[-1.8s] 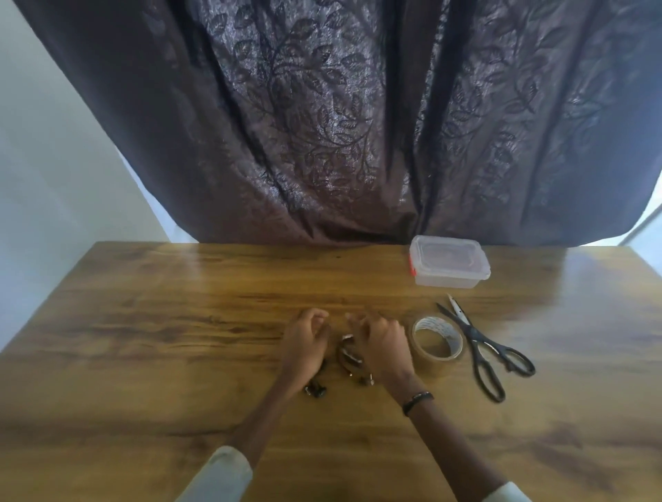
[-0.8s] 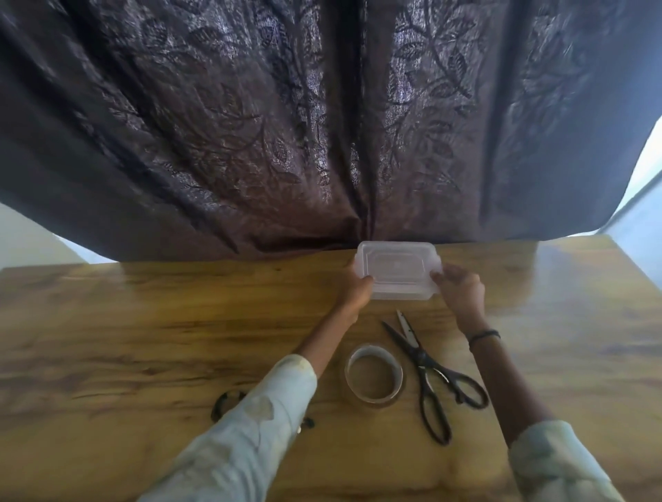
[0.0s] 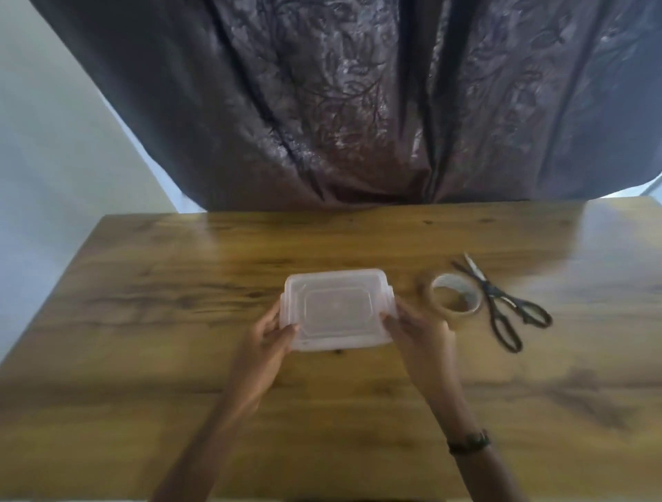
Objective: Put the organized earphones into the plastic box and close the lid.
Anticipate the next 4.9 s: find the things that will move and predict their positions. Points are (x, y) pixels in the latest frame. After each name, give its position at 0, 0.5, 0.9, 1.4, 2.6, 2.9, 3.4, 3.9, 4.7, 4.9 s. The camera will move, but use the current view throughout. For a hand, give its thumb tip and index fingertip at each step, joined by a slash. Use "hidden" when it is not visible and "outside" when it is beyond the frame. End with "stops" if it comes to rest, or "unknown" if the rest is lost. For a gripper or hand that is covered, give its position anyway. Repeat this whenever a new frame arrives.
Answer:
clear plastic box with red latches: (337, 313) (312, 413) (331, 391) (335, 383) stops
clear plastic lid: (337, 307) (313, 409) (332, 385) (336, 378) (475, 385) (468, 381) (474, 382) stops
coiled black earphones: (328, 325) (328, 325) (328, 325) (328, 325) (328, 325) (328, 325) (328, 325) (328, 325) (328, 319) (327, 303)
left hand: (298, 325)/(286, 290) (275, 430)/(269, 391) (292, 405)/(283, 366) (291, 383)/(281, 359) (462, 422)/(441, 373) (461, 419)/(433, 370) (456, 413)/(452, 375) (310, 309)/(314, 307) (320, 307)/(319, 302) (323, 299)/(323, 292)
right hand: (388, 316)/(380, 302) (360, 420)/(361, 392) (380, 398)/(371, 381) (387, 384)/(379, 369) (529, 390)/(516, 361) (520, 397)/(514, 363) (514, 368)/(503, 349) (352, 305)/(345, 301) (338, 301)/(331, 305) (335, 285)/(332, 284)

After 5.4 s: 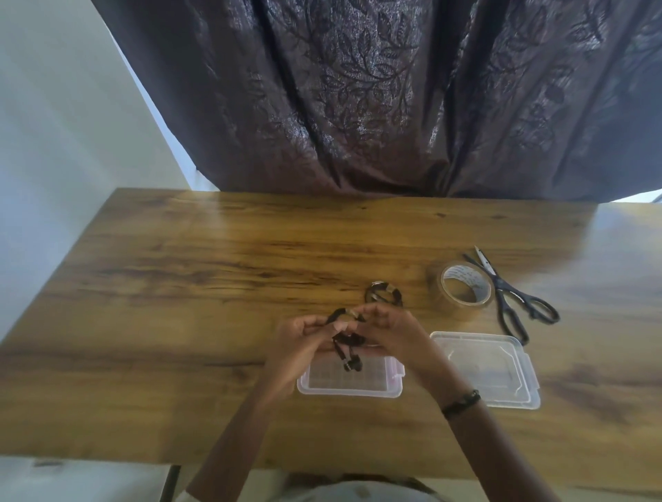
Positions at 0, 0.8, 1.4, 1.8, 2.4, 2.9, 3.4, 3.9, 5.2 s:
clear plastic box with red latches: (351, 373) (351, 373) (351, 373) (351, 373) (351, 373) (351, 373) (351, 373) (360, 354) (361, 359)
coiled black earphones: (348, 335) (339, 361) (342, 364) stops
coiled black and silver earphones: (384, 295) (384, 295) (384, 295) (387, 302) (384, 294) (382, 303) (364, 356) (376, 352) (377, 355)
left hand: (344, 325)/(346, 324) (315, 351)/(321, 346) (338, 338)/(343, 332) (374, 277)/(373, 271) (377, 281)/(375, 272) (371, 294)/(368, 281) (349, 347)/(343, 341) (362, 349)/(363, 341) (484, 393)/(463, 362)
right hand: (348, 325)/(348, 315) (345, 358)/(348, 354) (360, 335)/(355, 329) (405, 291)/(407, 304) (396, 286)/(395, 284) (391, 298)/(390, 284) (375, 343)/(382, 339) (398, 339)/(393, 340) (510, 359)/(508, 348)

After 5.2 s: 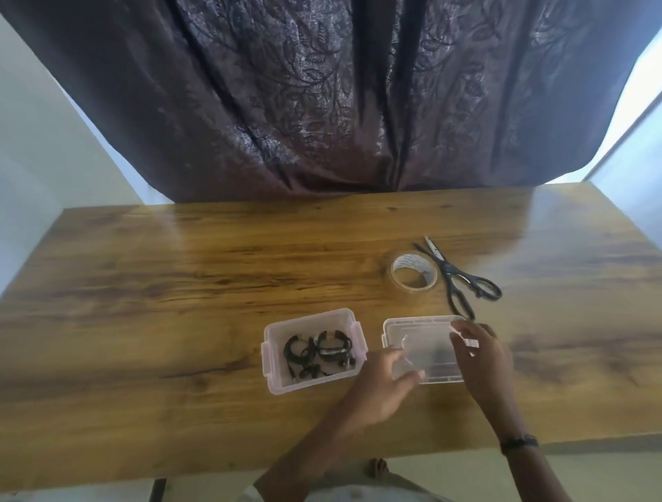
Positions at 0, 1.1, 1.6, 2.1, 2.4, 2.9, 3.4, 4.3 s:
clear plastic lid: (429, 349) (415, 316) (327, 281) (309, 332) (312, 348) (315, 348) stops
left hand: (426, 369)/(410, 343) (398, 317)/(367, 286) (264, 282)/(273, 278) (262, 351)/(261, 338) (273, 375)/(261, 355) (275, 373)/(263, 356) (274, 370)/(272, 360) (346, 377)/(328, 329)
right hand: (456, 336)/(454, 326) (456, 313)/(459, 297) (387, 287)/(376, 273) (368, 323)/(349, 321) (360, 344)/(353, 334) (358, 346)/(357, 326) (359, 345)/(351, 341) (356, 348)/(352, 345)

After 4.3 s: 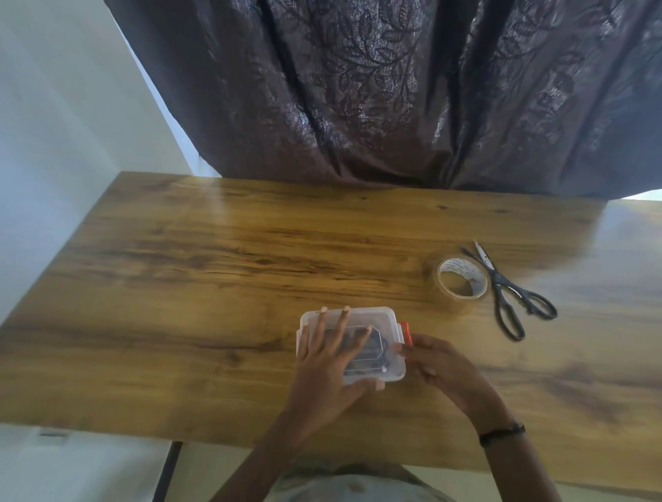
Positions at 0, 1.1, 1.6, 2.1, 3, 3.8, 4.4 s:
clear plastic box with red latches: (352, 348) (350, 349) (350, 349) (349, 350) (392, 254) (495, 202) (498, 211)
clear plastic lid: (352, 345) (349, 346) (349, 346) (349, 347) (393, 247) (497, 190) (500, 201)
coiled black earphones: hidden hidden hidden hidden (376, 251) (482, 196) (484, 206)
coiled black and silver earphones: (372, 352) hidden hidden hidden (410, 252) (509, 197) (510, 207)
left hand: (381, 378)/(366, 326) (301, 350)/(306, 349) (318, 354)/(304, 335) (310, 352)/(293, 326) (355, 256)/(348, 238) (467, 195)/(468, 189) (461, 210)/(457, 204)
right hand: (394, 350)/(389, 346) (324, 377)/(336, 332) (324, 379)/(334, 331) (341, 367)/(353, 325) (442, 259)/(440, 240) (537, 208)/(537, 198) (556, 198)/(544, 203)

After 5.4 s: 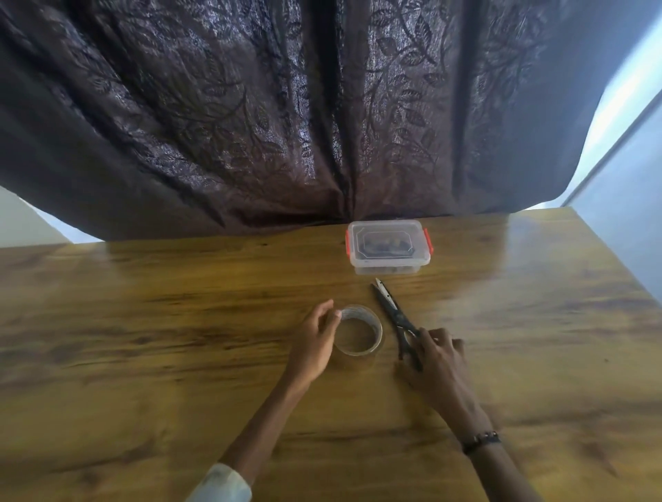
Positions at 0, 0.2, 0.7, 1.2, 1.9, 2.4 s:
roll of brown tape: (357, 332) (357, 332) (355, 333) (365, 335) (383, 318) (384, 317)
black-handled scissors: (403, 326) (404, 328) (417, 329) (405, 325) (448, 331) (430, 330)
left hand: (338, 311)/(333, 298) (323, 304)/(330, 296) (357, 357)/(354, 381) (356, 342)/(355, 364) (371, 316)/(357, 330) (373, 319)/(358, 327)
right hand: (398, 360)/(416, 337) (400, 357)/(416, 343) (401, 332)/(406, 342) (387, 330)/(400, 325) (438, 330)/(444, 326) (423, 331)/(430, 332)

